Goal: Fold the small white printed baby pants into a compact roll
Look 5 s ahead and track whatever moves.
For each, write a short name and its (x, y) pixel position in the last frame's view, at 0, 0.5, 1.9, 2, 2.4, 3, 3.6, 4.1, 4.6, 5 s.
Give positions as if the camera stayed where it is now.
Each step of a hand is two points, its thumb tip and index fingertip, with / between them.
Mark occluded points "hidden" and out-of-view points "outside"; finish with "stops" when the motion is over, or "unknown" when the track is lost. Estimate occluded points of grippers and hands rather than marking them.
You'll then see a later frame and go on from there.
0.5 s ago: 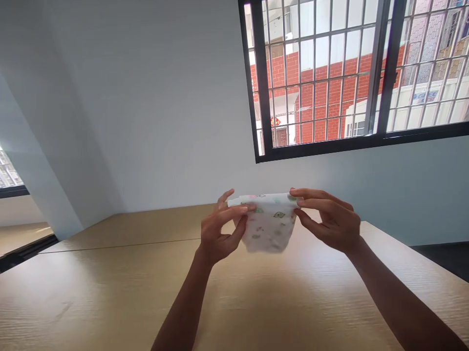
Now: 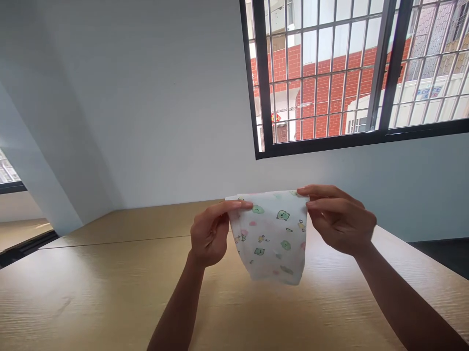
white printed baby pants: (271, 235) (277, 251) (274, 216) (272, 220) (264, 222) (273, 236) (270, 226) (263, 218) (262, 211) (263, 217)
left hand: (228, 215)/(240, 206) (242, 229)/(240, 205) (261, 219)/(252, 192) (264, 220)/(263, 212) (257, 219)/(260, 210) (256, 228)/(266, 231) (245, 231)/(266, 214) (258, 225)/(256, 214) (259, 217)/(252, 201) (264, 213)/(255, 209)
right hand: (309, 211)/(307, 208) (306, 218)/(300, 205) (278, 217)/(275, 209) (276, 216)/(273, 210) (274, 221)/(267, 215) (287, 215)/(274, 214) (290, 212)/(281, 228) (295, 209)/(280, 208) (273, 212)/(274, 207) (257, 241)/(260, 213)

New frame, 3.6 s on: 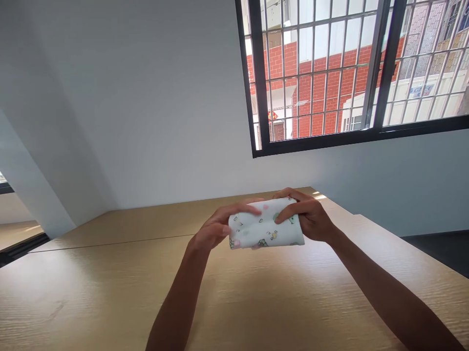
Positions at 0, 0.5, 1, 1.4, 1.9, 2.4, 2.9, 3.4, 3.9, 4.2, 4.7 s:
white printed baby pants: (266, 224) (259, 217) (259, 210) (259, 215) (260, 226) (270, 227) (276, 266) (265, 245) (273, 216) (265, 213) (270, 244)
left hand: (240, 229)/(262, 212) (254, 223)/(252, 212) (255, 215)/(248, 200) (260, 211)/(251, 208) (251, 215)/(250, 212) (232, 208)/(234, 211) (237, 208)/(224, 216) (242, 209)/(239, 185) (237, 185)/(235, 176) (230, 180)/(229, 182) (244, 190)/(248, 192)
right hand: (286, 210)/(277, 226) (290, 207)/(275, 206) (269, 211)/(270, 205) (253, 239)/(256, 211) (267, 217)/(258, 207) (291, 195)/(298, 203) (290, 188)/(293, 202) (263, 169)/(272, 182) (282, 184)/(281, 173) (286, 174)/(287, 164) (285, 181)/(279, 181)

